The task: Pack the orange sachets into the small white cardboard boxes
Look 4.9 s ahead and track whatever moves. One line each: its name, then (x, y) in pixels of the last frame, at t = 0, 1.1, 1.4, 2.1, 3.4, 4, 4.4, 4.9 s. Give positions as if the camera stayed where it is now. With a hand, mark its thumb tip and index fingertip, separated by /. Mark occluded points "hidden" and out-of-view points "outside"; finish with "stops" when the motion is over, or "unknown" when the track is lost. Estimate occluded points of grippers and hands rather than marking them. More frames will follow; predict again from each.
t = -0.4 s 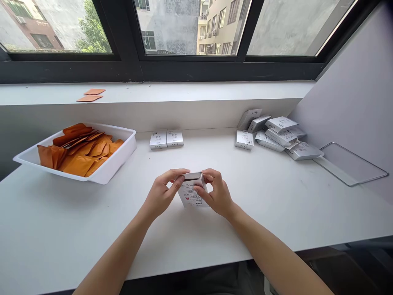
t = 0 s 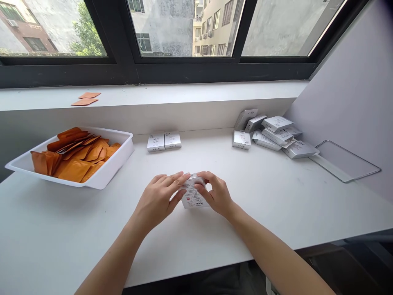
small white cardboard box: (194, 192) (196, 175) (196, 175) (199, 177) (193, 205) (199, 202) (203, 198) (191, 133)
left hand: (183, 189)/(192, 175) (176, 181)/(176, 175) (176, 185)/(179, 175) (179, 185)/(176, 178) (174, 188)/(178, 192) (184, 197)/(183, 195) (186, 197)/(180, 191) (178, 182)/(179, 173)
right hand: (197, 185)/(197, 179) (199, 182)/(195, 174) (200, 183)/(196, 176) (203, 183)/(202, 177) (194, 198)/(188, 174) (195, 197)/(192, 187) (198, 189)/(197, 184) (196, 124)/(199, 124)

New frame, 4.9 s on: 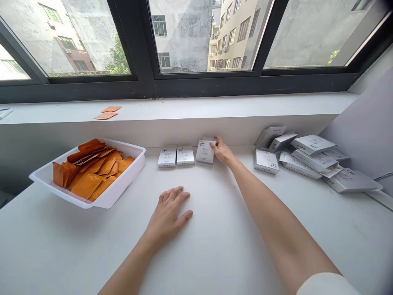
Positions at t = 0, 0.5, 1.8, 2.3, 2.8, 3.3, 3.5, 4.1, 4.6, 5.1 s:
small white cardboard box: (266, 161) (266, 161) (199, 219) (202, 227) (205, 210) (202, 211) (201, 210) (201, 210) (201, 210) (193, 218)
left hand: (188, 210)/(190, 197) (186, 207)/(190, 197) (189, 218)/(188, 208) (197, 232)/(196, 226) (201, 228)/(202, 210) (199, 234)/(199, 218) (198, 232)/(197, 209) (197, 233)/(198, 206) (195, 230)/(199, 208) (187, 212)/(186, 189)
right hand: (212, 142)/(214, 140) (221, 151)/(223, 146) (199, 227)/(202, 211) (201, 239)/(211, 231) (208, 226)/(205, 218) (206, 248)/(205, 204) (205, 246)/(205, 204) (202, 245)/(205, 204) (205, 237)/(204, 208) (201, 244)/(194, 218)

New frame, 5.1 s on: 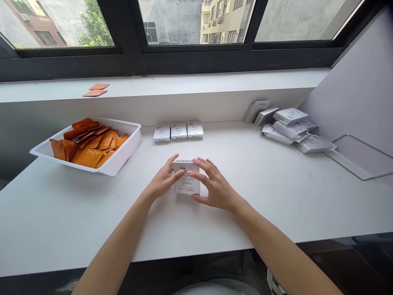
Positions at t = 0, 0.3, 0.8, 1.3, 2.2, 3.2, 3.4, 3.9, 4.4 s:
small white cardboard box: (187, 178) (193, 177) (197, 176) (195, 178) (201, 190) (230, 162) (215, 135) (205, 130) (206, 130)
left hand: (181, 171)/(180, 155) (187, 175)/(185, 162) (186, 177)/(187, 170) (177, 178)/(180, 179) (190, 185)/(192, 179) (193, 182)/(191, 164) (198, 186)/(198, 171) (178, 165)/(177, 153) (159, 146)/(159, 139)
right hand: (194, 192)/(187, 172) (197, 180)/(196, 164) (200, 178)/(195, 171) (198, 180)/(195, 171) (202, 181)/(197, 175) (230, 143)/(236, 145) (229, 118)/(233, 118) (205, 133)/(208, 127) (205, 137)/(218, 125)

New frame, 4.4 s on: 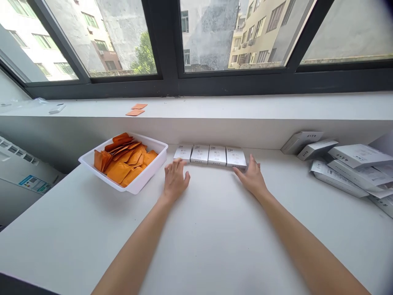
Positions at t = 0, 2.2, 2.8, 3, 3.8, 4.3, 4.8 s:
bunch of orange sachets: hidden (217, 217) (220, 217) (227, 210) (221, 208) (215, 218) (211, 219)
left hand: (183, 172)/(184, 164) (134, 169)/(128, 165) (156, 156)/(156, 157) (209, 192)/(206, 196) (194, 190)/(192, 193) (186, 184)/(183, 185) (136, 178)/(130, 177)
right hand: (234, 169)/(252, 156) (217, 219)/(212, 214) (220, 219)/(213, 215) (235, 211)/(222, 210) (236, 211)/(220, 216) (220, 215)/(213, 215) (218, 218)/(211, 219)

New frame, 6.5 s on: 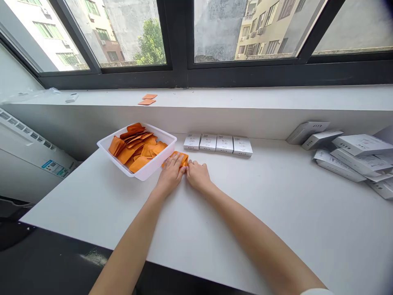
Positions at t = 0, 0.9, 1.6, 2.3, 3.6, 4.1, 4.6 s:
bunch of orange sachets: (176, 161) (177, 172) stops
bunch of orange sachets: hidden (147, 132) (223, 185) (226, 184) (227, 179) (225, 180) (231, 178)
orange sachet: hidden hidden hidden hidden hidden (141, 145) (205, 168)
left hand: (184, 167)/(183, 156) (142, 136)/(143, 137) (155, 138)/(150, 137) (151, 154)/(148, 152) unknown
right hand: (187, 166)/(187, 165) (202, 174)/(199, 170) (233, 172)/(227, 174) (233, 174)/(227, 176) (238, 173)/(230, 175) (235, 173)/(227, 177) (238, 172)/(231, 175)

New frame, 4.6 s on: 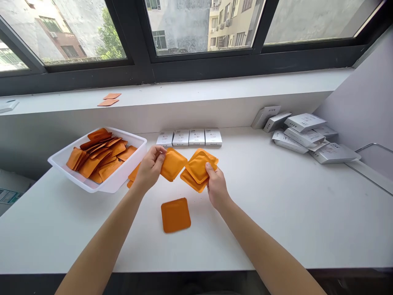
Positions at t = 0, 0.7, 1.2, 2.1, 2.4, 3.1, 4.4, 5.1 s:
bunch of orange sachets: (199, 170) (195, 177) (201, 178) (191, 183) (193, 183) (199, 176) (185, 179) (192, 177)
orange sachet: (173, 164) (161, 162) (164, 164) (166, 161) (169, 162) hidden hidden hidden
left hand: (163, 153)/(163, 153) (152, 156)/(150, 155) (156, 161)/(156, 158) (157, 158)/(157, 158) (160, 158)/(163, 156) (173, 220)/(170, 203) (187, 183)/(186, 177) (156, 175)/(154, 164)
right hand: (204, 162)/(199, 167) (201, 167)/(195, 168) (201, 169)/(196, 167) (195, 174)/(188, 175) (197, 173)/(188, 173) (201, 167)/(195, 168) (186, 185)/(180, 173) (190, 173)/(188, 174)

